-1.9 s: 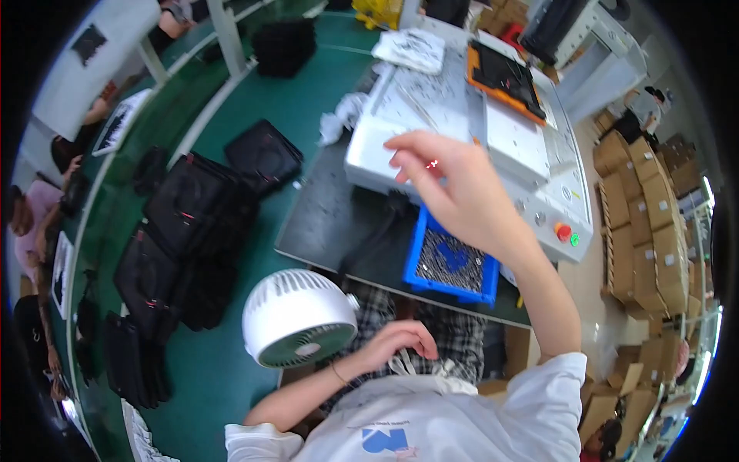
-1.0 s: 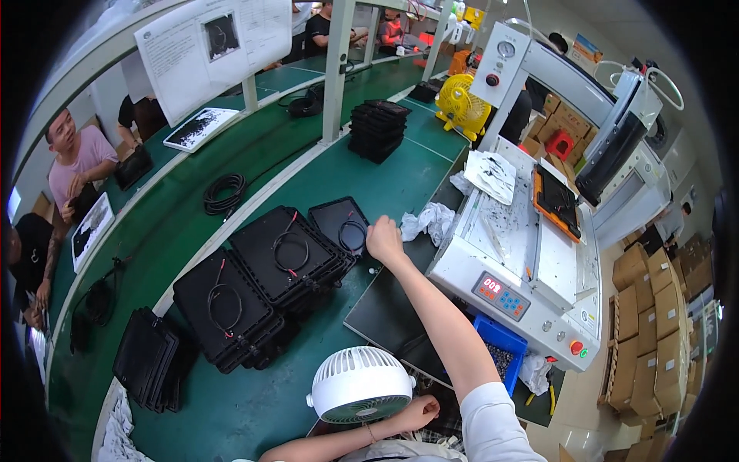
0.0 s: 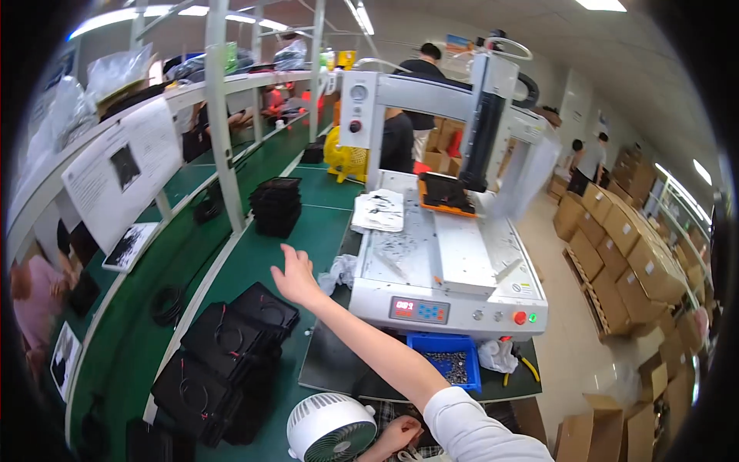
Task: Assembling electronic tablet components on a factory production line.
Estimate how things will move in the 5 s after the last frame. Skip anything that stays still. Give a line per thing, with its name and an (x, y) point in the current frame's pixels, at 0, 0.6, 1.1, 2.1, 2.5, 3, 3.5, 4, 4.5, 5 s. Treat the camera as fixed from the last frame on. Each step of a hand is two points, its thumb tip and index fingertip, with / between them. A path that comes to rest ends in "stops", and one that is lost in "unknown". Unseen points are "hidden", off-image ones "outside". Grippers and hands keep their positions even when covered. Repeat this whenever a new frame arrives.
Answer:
left hand: (419, 424)/(419, 424) (408, 437)/(406, 426) (401, 449)/(405, 437) (398, 454)/(402, 440) stops
right hand: (274, 270)/(286, 245) (541, 353)/(545, 345) (545, 363)/(545, 360) (542, 363)/(541, 360) unknown

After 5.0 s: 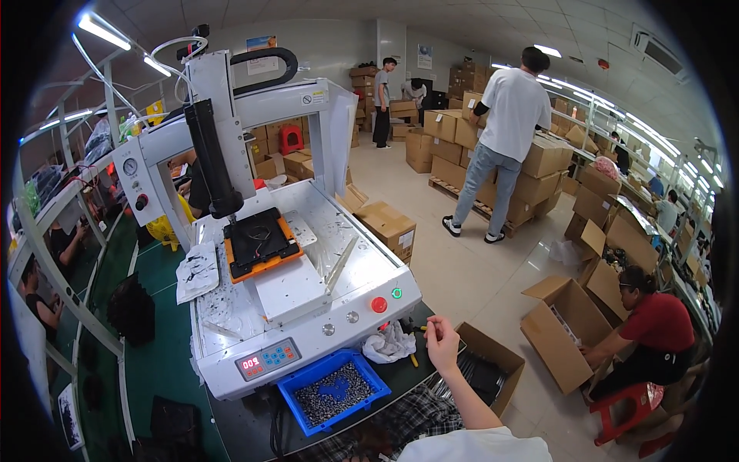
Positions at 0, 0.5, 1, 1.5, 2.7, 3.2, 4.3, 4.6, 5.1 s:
black tablet shell with coiled cable: (261, 241) (261, 241) (261, 241) (265, 264) (331, 396) (348, 405) (311, 423) (270, 443) (296, 428)
left hand: outside/(365, 455) outside/(367, 456) outside/(367, 456) outside/(367, 454) (306, 438)/(334, 389) (306, 430)/(352, 375) (294, 451)/(319, 393) outside/(268, 402) outside/(296, 392)
right hand: (431, 322)/(429, 320) (431, 324)/(430, 321) (359, 250)/(356, 231) (244, 257)/(280, 225) (341, 429)/(329, 337) (375, 367)/(347, 347) (405, 423)/(400, 419) (390, 446)/(379, 435) (392, 440)/(390, 439)

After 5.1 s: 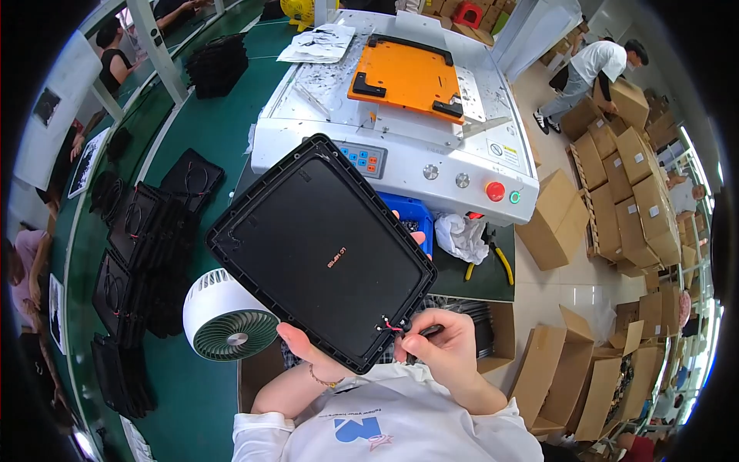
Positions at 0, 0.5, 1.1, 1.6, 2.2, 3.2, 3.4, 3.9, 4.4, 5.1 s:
black tablet shell with coiled cable: (322, 252) (330, 248) (330, 249) (334, 252) (332, 265) outside outside outside hidden hidden
black tablet shell with coiled cable: (193, 178) (193, 178) (193, 178) (193, 178) (193, 178) (193, 178) (193, 178) (193, 178) (196, 177) (328, 35)
left hand: (255, 320)/(355, 210) (274, 301)/(360, 211) (278, 293)/(360, 215) (295, 302)/(370, 227) (305, 313)/(370, 244) outside outside (92, 424)/(80, 407) (79, 356)/(70, 330) (76, 352)/(70, 320)
right hand: (405, 342)/(402, 338) (403, 333)/(400, 334) (395, 333)/(388, 333) (390, 329)/(392, 327) (387, 322)/(395, 332) (370, 297)/(359, 291) (366, 284)/(349, 272) (194, 142)/(216, 127) (206, 181)/(211, 158) (295, 55)/(379, 5)

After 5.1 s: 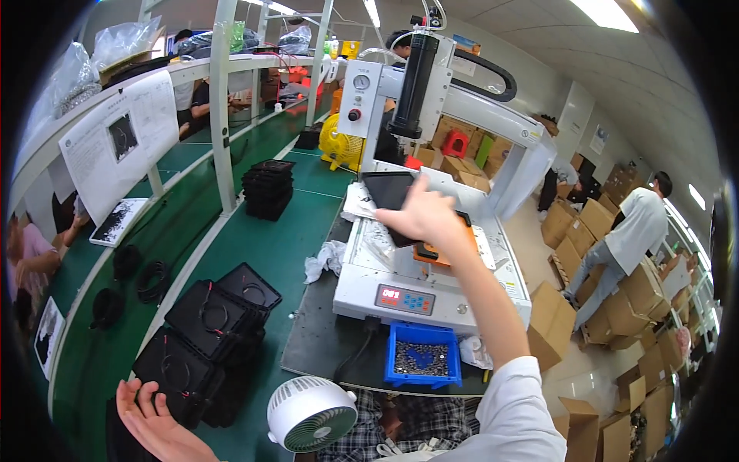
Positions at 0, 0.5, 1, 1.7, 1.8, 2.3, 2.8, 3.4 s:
black tablet shell with coiled cable: (398, 206) (441, 230) (437, 230) (452, 227) stops
stained white wiping pad: (358, 202) (358, 202) (358, 202) (358, 202) (368, 200) (377, 189) (393, 159) (369, 152)
left hand: (128, 413)/(121, 378) (137, 400)/(133, 371) (131, 394)/(129, 363) (324, 202)/(312, 218) (336, 202)/(326, 217) (350, 190)/(350, 190) (375, 162)/(373, 157) (350, 157)/(350, 149)
right hand: (373, 217)/(428, 180) (420, 225)/(464, 210) (415, 222)/(461, 210) (528, 352)/(539, 341) (528, 358)/(537, 349) (524, 361)/(530, 354) (521, 360)/(525, 354) (520, 359)/(524, 353)

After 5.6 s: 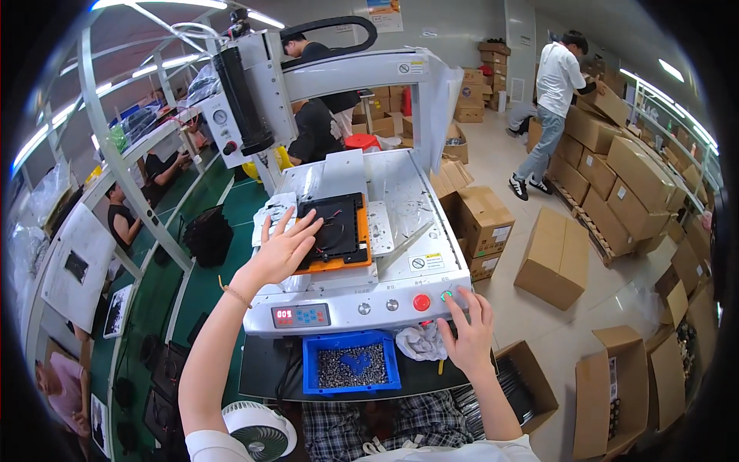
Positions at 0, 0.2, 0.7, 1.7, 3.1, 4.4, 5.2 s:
black tablet shell with coiled cable: (202, 330) (202, 330) (202, 330) (220, 324) (191, 385) (162, 411) (160, 413)
left hand: (309, 240)/(319, 225) (256, 266)/(262, 235) (189, 451)/(156, 422) (171, 445)/(153, 420) (198, 411)/(188, 386) (152, 426)/(147, 425) (136, 441)/(123, 436)
right hand: (440, 323)/(447, 299) (445, 324)/(449, 300) (246, 339)/(239, 306) (225, 335)/(230, 307) (218, 403)/(210, 354) (212, 289)/(216, 280) (229, 265)/(225, 249)

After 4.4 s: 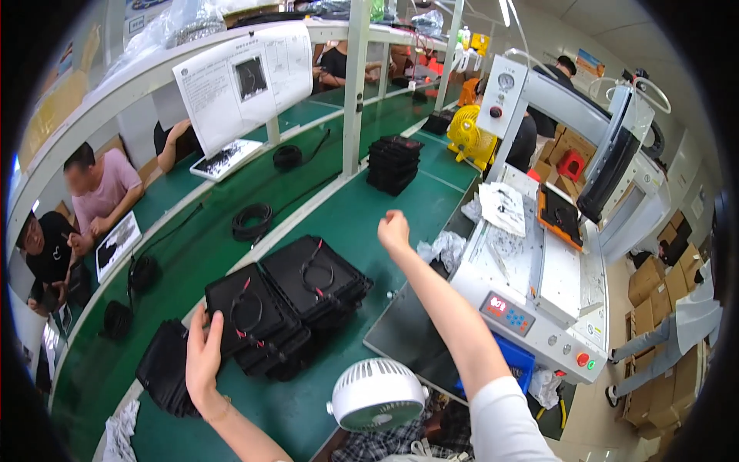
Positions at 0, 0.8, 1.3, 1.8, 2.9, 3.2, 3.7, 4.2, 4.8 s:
tall stack of black tablet shells: (394, 164) (389, 167) (392, 166) (399, 174) (403, 178) (382, 185) (383, 209) (391, 210) (391, 210)
left hand: (212, 316)/(198, 304) (180, 328)/(160, 307) (176, 326)/(157, 306) (169, 326)/(154, 307) (184, 324)/(157, 304) (184, 325)/(160, 303) (183, 321)/(172, 296) (180, 306)/(171, 287) outside
right hand: (381, 216)/(387, 209) (388, 201)/(396, 185) (393, 197)/(399, 185) (402, 201)/(409, 193) (384, 199)/(425, 190) (370, 219)/(416, 199) (376, 249)/(422, 233) (385, 274)/(413, 223) (607, 295)/(594, 277)

